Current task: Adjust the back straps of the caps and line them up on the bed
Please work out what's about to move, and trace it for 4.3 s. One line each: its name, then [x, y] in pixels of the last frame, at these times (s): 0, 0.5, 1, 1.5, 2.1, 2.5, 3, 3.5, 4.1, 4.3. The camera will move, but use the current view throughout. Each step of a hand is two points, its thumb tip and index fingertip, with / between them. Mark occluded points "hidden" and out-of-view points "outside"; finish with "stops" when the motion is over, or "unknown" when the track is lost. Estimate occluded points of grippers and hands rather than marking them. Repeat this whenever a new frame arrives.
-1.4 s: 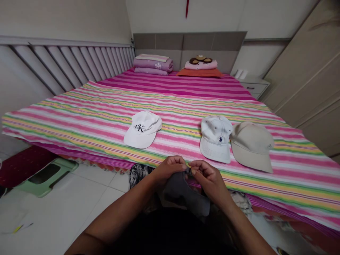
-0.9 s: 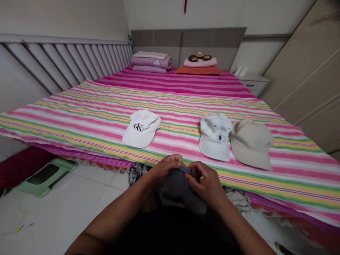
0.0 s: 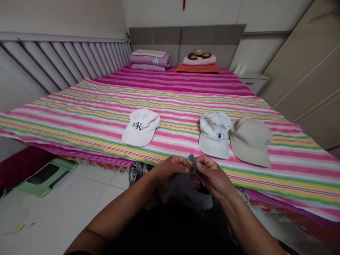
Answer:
gray cap with white lettering: [186, 191] [185, 189] [184, 190] [184, 188] [184, 191] [183, 193] [180, 191] [177, 188] [183, 187] [185, 185]
left hand: [191, 172]/[190, 168] [189, 172]/[190, 170] [190, 171]/[188, 171] [189, 171]/[186, 170] [189, 172]/[188, 173] [188, 174]/[187, 175] [189, 170]/[188, 172] [189, 166]/[189, 168] [180, 159]/[183, 163] [177, 159]/[182, 162]
right hand: [196, 164]/[196, 164] [198, 163]/[198, 164] [197, 161]/[198, 167] [192, 166]/[196, 171] [191, 171]/[197, 175] [192, 172]/[195, 174] [191, 173]/[192, 169] [188, 181]/[185, 183] [197, 165]/[194, 173] [202, 159]/[202, 167]

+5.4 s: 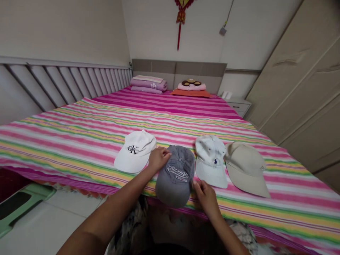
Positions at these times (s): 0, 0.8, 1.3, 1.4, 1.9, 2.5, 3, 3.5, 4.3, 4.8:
gray cap with white lettering: [176, 175] [184, 165] [186, 150] [186, 150] [179, 155] stops
white CK cap: [135, 151] [135, 151] [135, 151] [135, 151] [135, 151] [136, 150] [136, 151] [120, 148] [178, 184] [185, 201]
left hand: [171, 154]/[170, 155] [181, 144]/[183, 141] [182, 131]/[183, 129] [182, 132]/[183, 131] [170, 132]/[173, 129] [118, 164]/[117, 167] [124, 165]/[125, 163] [110, 163]/[109, 162] [157, 221]/[162, 202] [150, 187]/[157, 188]
right hand: [192, 181]/[197, 191] [187, 185]/[188, 185] [186, 169]/[191, 172] [187, 170]/[192, 172] [189, 175]/[191, 176] [189, 197]/[192, 195] [188, 200]/[190, 197] [187, 201]/[189, 199] [203, 179]/[194, 170] [210, 194]/[199, 178]

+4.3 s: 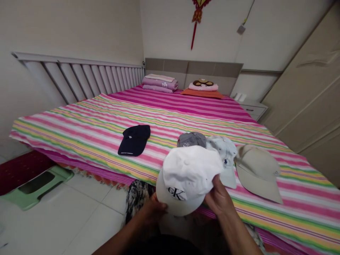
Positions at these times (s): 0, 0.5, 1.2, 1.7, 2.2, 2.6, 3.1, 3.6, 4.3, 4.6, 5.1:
white CK cap: [187, 178] [193, 194] [194, 223] [192, 225] [193, 225] stops
left hand: [167, 209]/[171, 193] [162, 176]/[168, 178] [186, 191]/[185, 186] [191, 186]/[191, 185] [193, 187]/[192, 186] [195, 188]/[194, 188] [197, 190]/[197, 189] [200, 191]/[196, 186] [199, 200]/[198, 190] stops
right hand: [214, 173]/[204, 166] [220, 188]/[208, 175] [238, 205]/[233, 210] [220, 191]/[220, 202] [211, 197]/[208, 203] [212, 200]/[208, 204] [211, 198]/[207, 205] [211, 196]/[209, 205] [207, 196]/[205, 202] [206, 195]/[203, 201] [205, 195]/[207, 202]

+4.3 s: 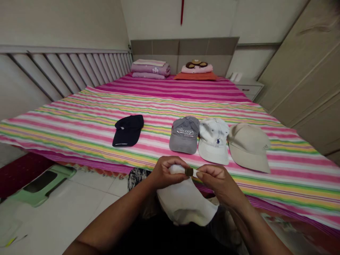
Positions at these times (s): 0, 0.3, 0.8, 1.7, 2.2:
right hand: [196, 172]/[195, 179] [194, 172]/[193, 178] [194, 172]/[196, 178] [192, 169]/[196, 176] [191, 167]/[190, 172]

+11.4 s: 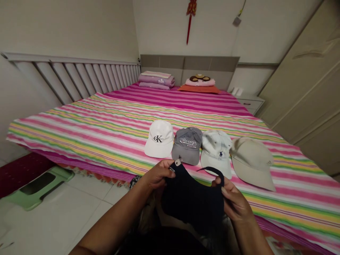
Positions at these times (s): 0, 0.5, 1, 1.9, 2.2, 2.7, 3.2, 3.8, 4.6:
dark navy cap: [192, 198] [189, 206] [188, 214] [189, 214] [189, 214] [188, 216] [187, 216] [185, 214] [184, 216]
left hand: [176, 176]/[180, 171] [182, 179]/[186, 174] [188, 181]/[188, 181] [188, 183]/[189, 179] [188, 183]/[186, 178] [188, 184]/[187, 181] [190, 184]/[188, 182] [189, 187]/[190, 182] [188, 187]/[187, 180]
right hand: [221, 189]/[217, 183] [224, 186]/[217, 185] [211, 179]/[208, 185] [199, 183]/[197, 189] [196, 185]/[194, 187] [195, 186]/[194, 190] [195, 184]/[197, 189] [192, 184]/[194, 187] [193, 181]/[195, 187]

